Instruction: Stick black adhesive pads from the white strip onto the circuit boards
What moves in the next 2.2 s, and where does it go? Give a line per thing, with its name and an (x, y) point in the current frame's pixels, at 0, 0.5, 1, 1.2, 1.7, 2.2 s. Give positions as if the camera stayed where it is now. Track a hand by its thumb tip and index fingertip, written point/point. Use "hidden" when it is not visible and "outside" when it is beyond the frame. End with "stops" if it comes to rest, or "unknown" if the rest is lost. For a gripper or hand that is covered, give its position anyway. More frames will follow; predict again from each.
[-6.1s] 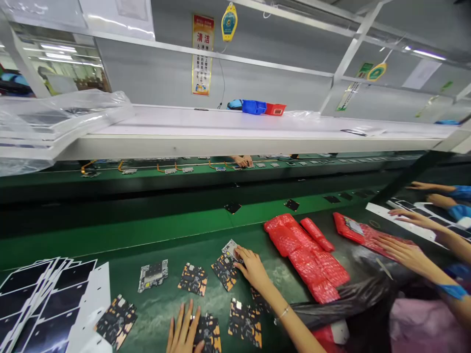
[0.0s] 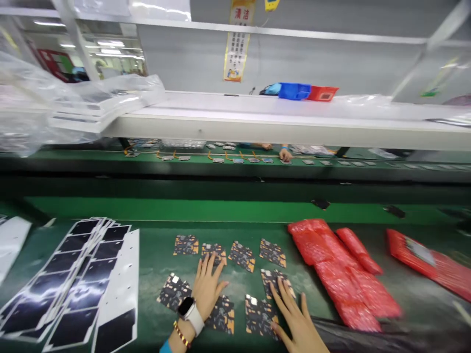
white backing strip with one black pad: (120, 289) (94, 290) (69, 284) (73, 267) (105, 250) (103, 253)
black circuit board: (277, 285) (264, 281) stops
black adhesive pad: (116, 330) (118, 334) (138, 333) (153, 313) (164, 299) (160, 305)
left hand: (222, 280)/(223, 259) (108, 327)/(96, 335) (125, 326)/(117, 321) (131, 326)/(134, 321) (156, 325)/(158, 337) (165, 322)/(168, 332)

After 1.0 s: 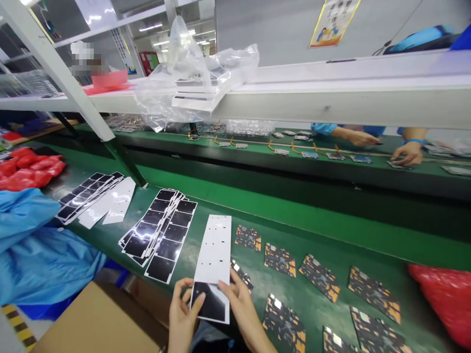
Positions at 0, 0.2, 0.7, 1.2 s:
white backing strip with one black pad: (213, 267) (223, 253) (233, 237) (230, 238)
black adhesive pad: (209, 301) (223, 292) (234, 284) (231, 289)
left hand: (199, 290)/(190, 280) (205, 293)/(203, 287) (226, 304)/(227, 316) (236, 307)/(239, 318)
right hand: (220, 282)/(219, 265) (230, 273)/(231, 259) (236, 300)/(230, 299) (240, 303)/(237, 308)

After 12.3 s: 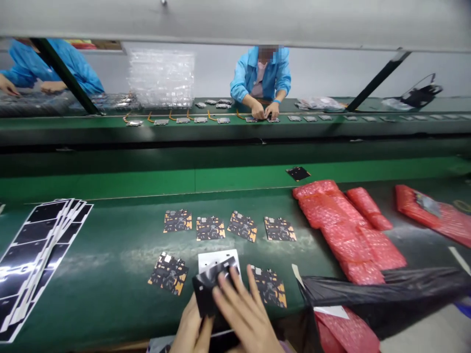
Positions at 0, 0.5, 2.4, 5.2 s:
white strip with several black pads: (219, 284) (229, 303) (191, 295) (232, 285)
black circuit board: (268, 286) (268, 286) (272, 276) (273, 172)
black adhesive pad: (216, 286) (231, 302) (278, 276) (273, 172)
black adhesive pad: hidden hidden (190, 286) (231, 283)
left hand: (206, 314)/(208, 292) (207, 318)/(216, 297) (186, 288)/(180, 261) unknown
right hand: (227, 339)/(227, 289) (269, 293)/(258, 272) (278, 280)/(287, 296) (223, 314)/(217, 298)

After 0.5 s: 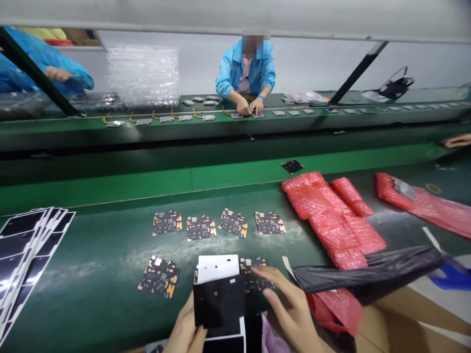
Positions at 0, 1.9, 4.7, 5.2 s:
white strip with several black pads: (220, 302) (181, 298) (220, 284) (218, 300)
black circuit board: (256, 275) (262, 270) (253, 168) (253, 168)
black adhesive pad: (219, 302) (265, 271) (253, 168) (253, 168)
black adhesive pad: hidden (180, 289) (219, 283) (218, 297)
left hand: (199, 319)/(207, 297) (175, 292)/(169, 265) unknown
right hand: (259, 287)/(248, 268) (268, 274)/(278, 288) (211, 314)/(204, 299) (222, 328)/(211, 308)

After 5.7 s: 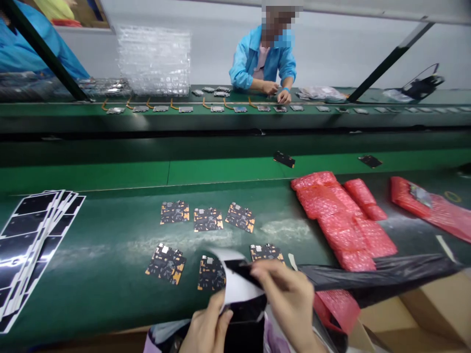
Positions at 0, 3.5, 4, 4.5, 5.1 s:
white strip with several black pads: (239, 286) hidden hidden (236, 274) (234, 282)
black circuit board: (266, 256) (272, 240) (273, 169) stops
black adhesive pad: (244, 272) (275, 238) (273, 169) stops
black adhesive pad: hidden hidden hidden (237, 269) (237, 280)
right hand: (259, 262)/(254, 268) (274, 231)/(284, 229) (237, 211)/(238, 200) (248, 271)/(246, 259) (238, 316)/(226, 309)

